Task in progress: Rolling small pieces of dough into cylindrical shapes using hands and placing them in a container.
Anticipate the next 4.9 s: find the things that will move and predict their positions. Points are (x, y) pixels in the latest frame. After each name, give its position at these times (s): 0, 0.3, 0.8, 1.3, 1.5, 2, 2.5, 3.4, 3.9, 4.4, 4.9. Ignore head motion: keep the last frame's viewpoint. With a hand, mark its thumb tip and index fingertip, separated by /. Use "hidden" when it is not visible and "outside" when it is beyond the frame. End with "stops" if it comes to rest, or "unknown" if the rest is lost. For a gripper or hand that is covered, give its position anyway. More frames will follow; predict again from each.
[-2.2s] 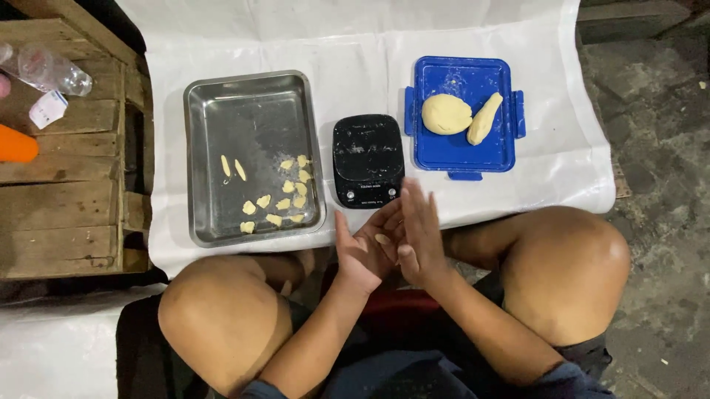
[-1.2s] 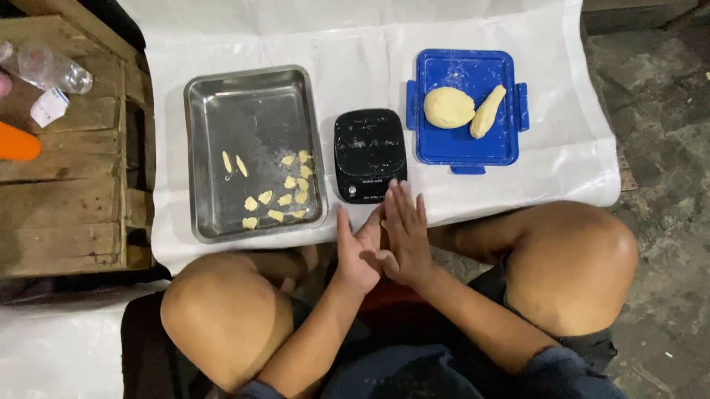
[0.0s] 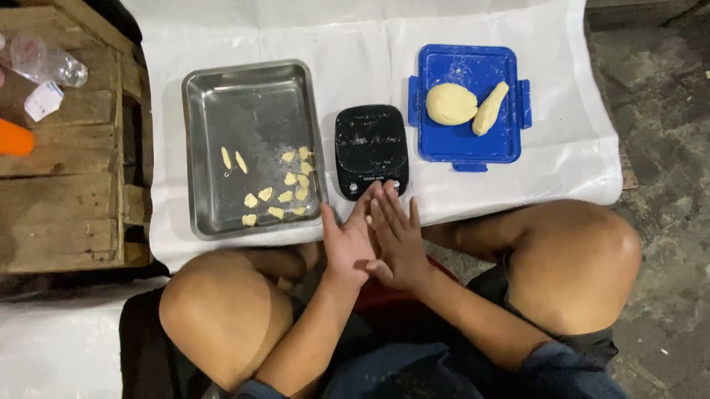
small yellow dough piece: (369, 219) hidden hidden hidden hidden hidden hidden (219, 190) stops
left hand: (316, 205)/(377, 182) (320, 204)/(378, 182) (317, 203)/(376, 181) (313, 204)/(369, 179) (309, 205)/(369, 178) (335, 201)/(392, 189) (345, 210)/(374, 212) (246, 204)/(242, 197) (258, 200)/(256, 195) (399, 211)/(416, 233) (382, 226)/(422, 208)
right hand: (355, 290)/(353, 225) (362, 290)/(359, 224) (354, 302)/(347, 230) (362, 309)/(351, 230) (366, 309)/(353, 228) (359, 292)/(362, 216) (405, 257)/(404, 178) (390, 222)/(391, 184) (386, 222)/(390, 186) (407, 281)/(399, 212) (380, 308)/(379, 227)

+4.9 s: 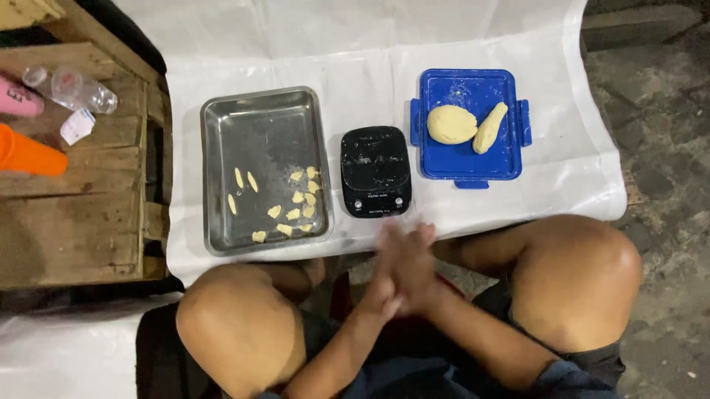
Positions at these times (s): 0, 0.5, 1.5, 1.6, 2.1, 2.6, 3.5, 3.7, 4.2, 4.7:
left hand: (380, 239)/(419, 221) (351, 240)/(396, 212) (344, 236)/(379, 205) (353, 240)/(390, 214) (341, 226)/(388, 204) (331, 225)/(386, 205) (329, 225)/(381, 206) (330, 222)/(375, 200) (327, 227)/(380, 203) (324, 225)/(380, 205)
right hand: (378, 319)/(378, 240) (380, 330)/(372, 244) (370, 329)/(363, 252) (371, 291)/(378, 227) (365, 310)/(359, 243) (359, 317)/(352, 240) (361, 287)/(358, 225) (360, 315)/(349, 243) (358, 322)/(344, 247) (360, 318)/(343, 246)

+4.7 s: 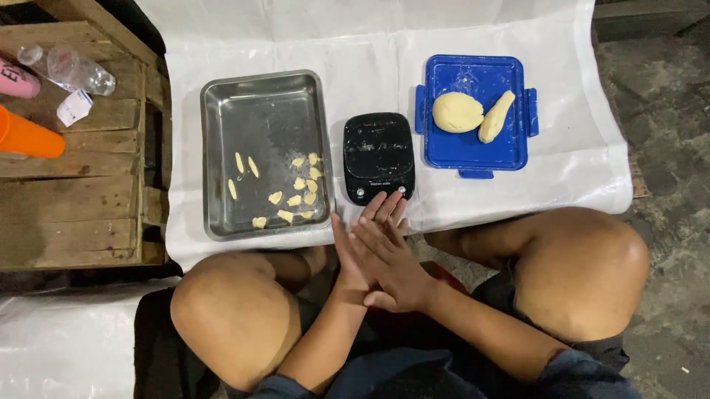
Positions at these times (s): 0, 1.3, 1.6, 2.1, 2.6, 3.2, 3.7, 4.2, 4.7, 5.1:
small yellow dough piece: (275, 197) hidden (291, 193) hidden hidden hidden hidden hidden (386, 224) (390, 224)
left hand: (330, 212)/(387, 193) (277, 202)/(275, 199) (310, 194)/(313, 194) (373, 201)/(408, 200) (396, 243)/(419, 221) (369, 248)/(385, 237) (356, 211)/(399, 195) (353, 214)/(401, 201) (362, 206)/(394, 198) (388, 209)/(413, 215)
right hand: (365, 306)/(349, 233) (409, 210)/(419, 175) (403, 219)/(413, 181) (392, 263)/(385, 217) (396, 267)/(402, 204) (382, 292)/(384, 216) (363, 321)/(355, 242) (402, 249)/(403, 179) (376, 239)/(384, 203) (390, 221)/(392, 217)

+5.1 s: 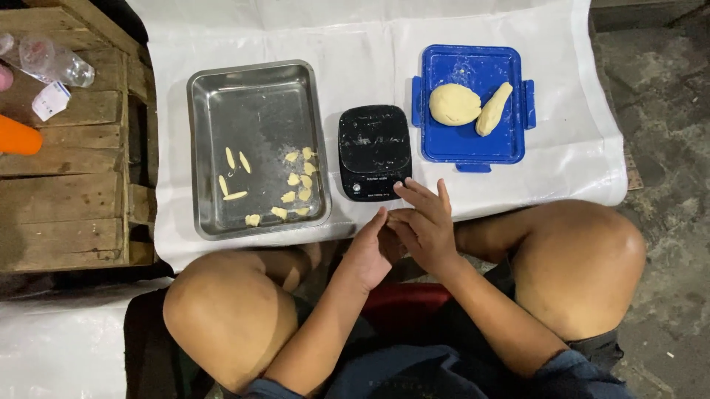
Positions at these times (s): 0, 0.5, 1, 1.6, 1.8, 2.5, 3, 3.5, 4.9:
small yellow dough piece: (387, 222) (391, 222) hidden hidden hidden hidden (383, 236) hidden (233, 182)
left hand: (384, 206)/(410, 211) (387, 211)/(392, 215) (392, 210)/(399, 217) (401, 213)/(418, 206) (368, 222)/(402, 203) (400, 238)/(394, 219) (337, 199)/(389, 187) (343, 202)/(397, 191) (220, 148)/(237, 164)
right hand: (387, 219)/(389, 214) (379, 227)/(380, 205) (390, 228)/(378, 198) (400, 262)/(400, 193) (384, 292)/(376, 217) (404, 263)/(401, 192) (410, 249)/(406, 178) (366, 282)/(371, 213) (383, 237)/(379, 202)

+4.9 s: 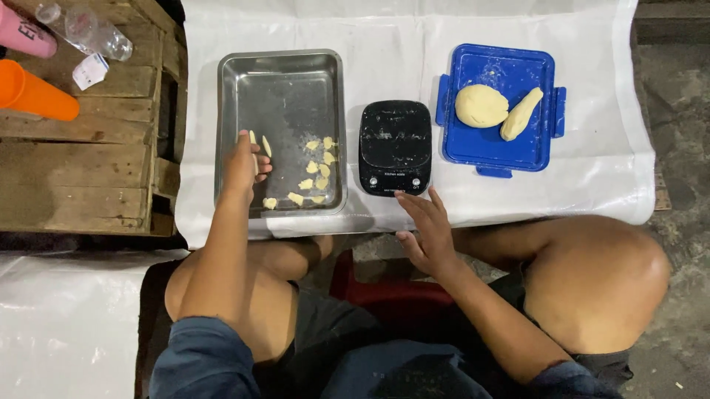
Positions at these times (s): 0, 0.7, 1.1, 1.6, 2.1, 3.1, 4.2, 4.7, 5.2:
small yellow dough piece: (255, 165) (275, 167) stops
left hand: (245, 132)/(259, 149) (314, 193)/(306, 185) (329, 184)/(330, 181) (397, 184)/(420, 194) (415, 237)/(427, 205) (395, 238)/(420, 221) (385, 257)/(389, 199) (370, 222)/(421, 210) (366, 211)/(407, 191)
right hand: (397, 232)/(396, 198) (391, 227)/(390, 203) (391, 228)/(393, 200) (413, 248)/(398, 205) (425, 282)/(420, 202) (428, 267)/(432, 204) (388, 282)/(379, 216) (407, 244)/(419, 193) (369, 284)/(374, 213)

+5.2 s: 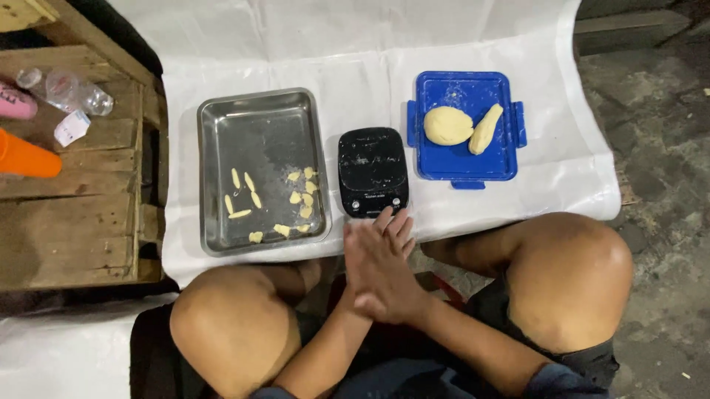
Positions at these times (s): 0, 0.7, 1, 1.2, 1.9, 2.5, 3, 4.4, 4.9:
small yellow dough piece: hidden hidden hidden hidden hidden hidden (298, 214) (246, 198) (246, 198)
left hand: (348, 233)/(386, 209) (337, 220)/(395, 207) (329, 225)/(383, 206) (323, 224)/(380, 202) (322, 225)/(376, 201) (320, 220)/(375, 198) (296, 202)/(296, 194) (278, 208)/(273, 201) (296, 205)/(294, 199)
right hand: (357, 304)/(355, 234) (345, 288)/(370, 220) (359, 287)/(362, 224) (355, 316)/(347, 240) (355, 328)/(347, 249) (361, 325)/(345, 244) (422, 240)/(418, 186) (374, 236)/(374, 209) (375, 236)/(371, 213)

